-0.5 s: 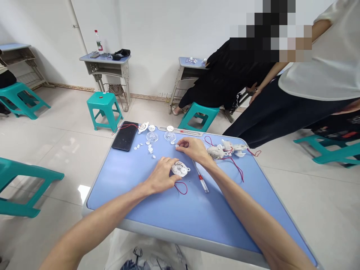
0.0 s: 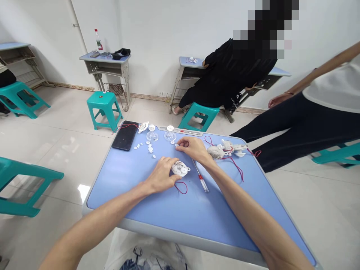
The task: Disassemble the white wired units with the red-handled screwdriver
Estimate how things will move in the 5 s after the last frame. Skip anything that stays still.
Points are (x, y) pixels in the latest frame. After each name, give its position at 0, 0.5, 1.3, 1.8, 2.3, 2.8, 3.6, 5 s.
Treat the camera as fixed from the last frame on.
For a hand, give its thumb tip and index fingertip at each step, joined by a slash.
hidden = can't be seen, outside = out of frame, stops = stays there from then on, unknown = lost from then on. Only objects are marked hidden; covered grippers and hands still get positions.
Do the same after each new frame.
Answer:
right hand: (176, 147)/(177, 145) (177, 148)/(178, 145) (192, 169)/(186, 165) (187, 171)/(179, 168) (187, 173)/(180, 168) (187, 172)/(181, 167) (187, 172)/(181, 168) (182, 149)/(180, 146)

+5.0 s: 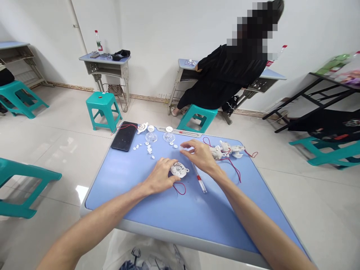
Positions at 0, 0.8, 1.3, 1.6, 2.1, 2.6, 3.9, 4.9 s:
right hand: (181, 150)/(179, 147) (178, 151)/(178, 149) (178, 151)/(178, 148) (178, 151)/(178, 149) (190, 166)/(186, 165) (187, 171)/(181, 170) stops

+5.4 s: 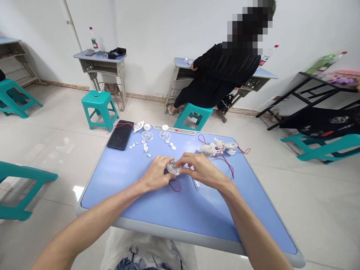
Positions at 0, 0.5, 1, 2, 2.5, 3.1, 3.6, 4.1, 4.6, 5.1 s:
right hand: (181, 169)/(176, 169) (181, 168)/(177, 168) (179, 152)/(179, 151) (175, 152)/(175, 149) (176, 151)/(176, 149) (183, 161)/(181, 159) (178, 170)/(176, 164) (180, 170)/(175, 163) (181, 170)/(178, 163) (180, 172)/(176, 169)

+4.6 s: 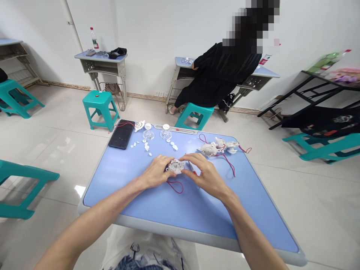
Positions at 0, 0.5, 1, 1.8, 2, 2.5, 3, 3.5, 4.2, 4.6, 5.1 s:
small white gear: hidden hidden hidden (181, 166) (184, 160) (180, 153) stops
right hand: (182, 169)/(179, 162) (181, 170)/(177, 167) (180, 170)/(176, 169) (184, 166)/(179, 166) (185, 159)/(183, 159) (181, 152)/(181, 153) (179, 152)/(180, 153) (180, 153)/(179, 152) (186, 156)/(185, 153) (180, 170)/(175, 161) (179, 170)/(171, 162)

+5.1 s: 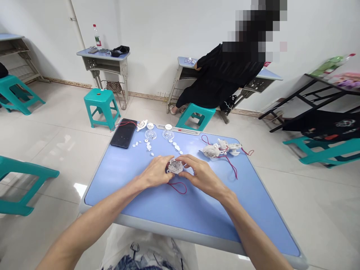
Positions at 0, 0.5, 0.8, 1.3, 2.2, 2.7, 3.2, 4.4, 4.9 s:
right hand: (181, 170)/(174, 162) (181, 169)/(177, 163) (178, 168)/(178, 168) (176, 168)/(175, 171) (178, 168)/(176, 168) (169, 144)/(169, 145) (166, 142)/(166, 143) (171, 143)/(170, 143) (179, 166)/(178, 163)

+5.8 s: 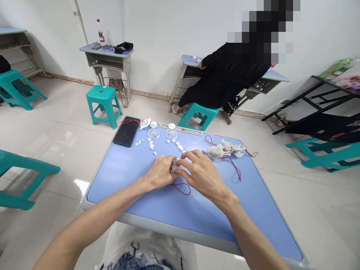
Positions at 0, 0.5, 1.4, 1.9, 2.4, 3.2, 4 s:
right hand: (178, 168)/(177, 166) (178, 168)/(176, 164) (178, 167)/(176, 165) (179, 167)/(176, 166) (177, 167)/(177, 165) (178, 166)/(177, 166) (175, 148)/(176, 149)

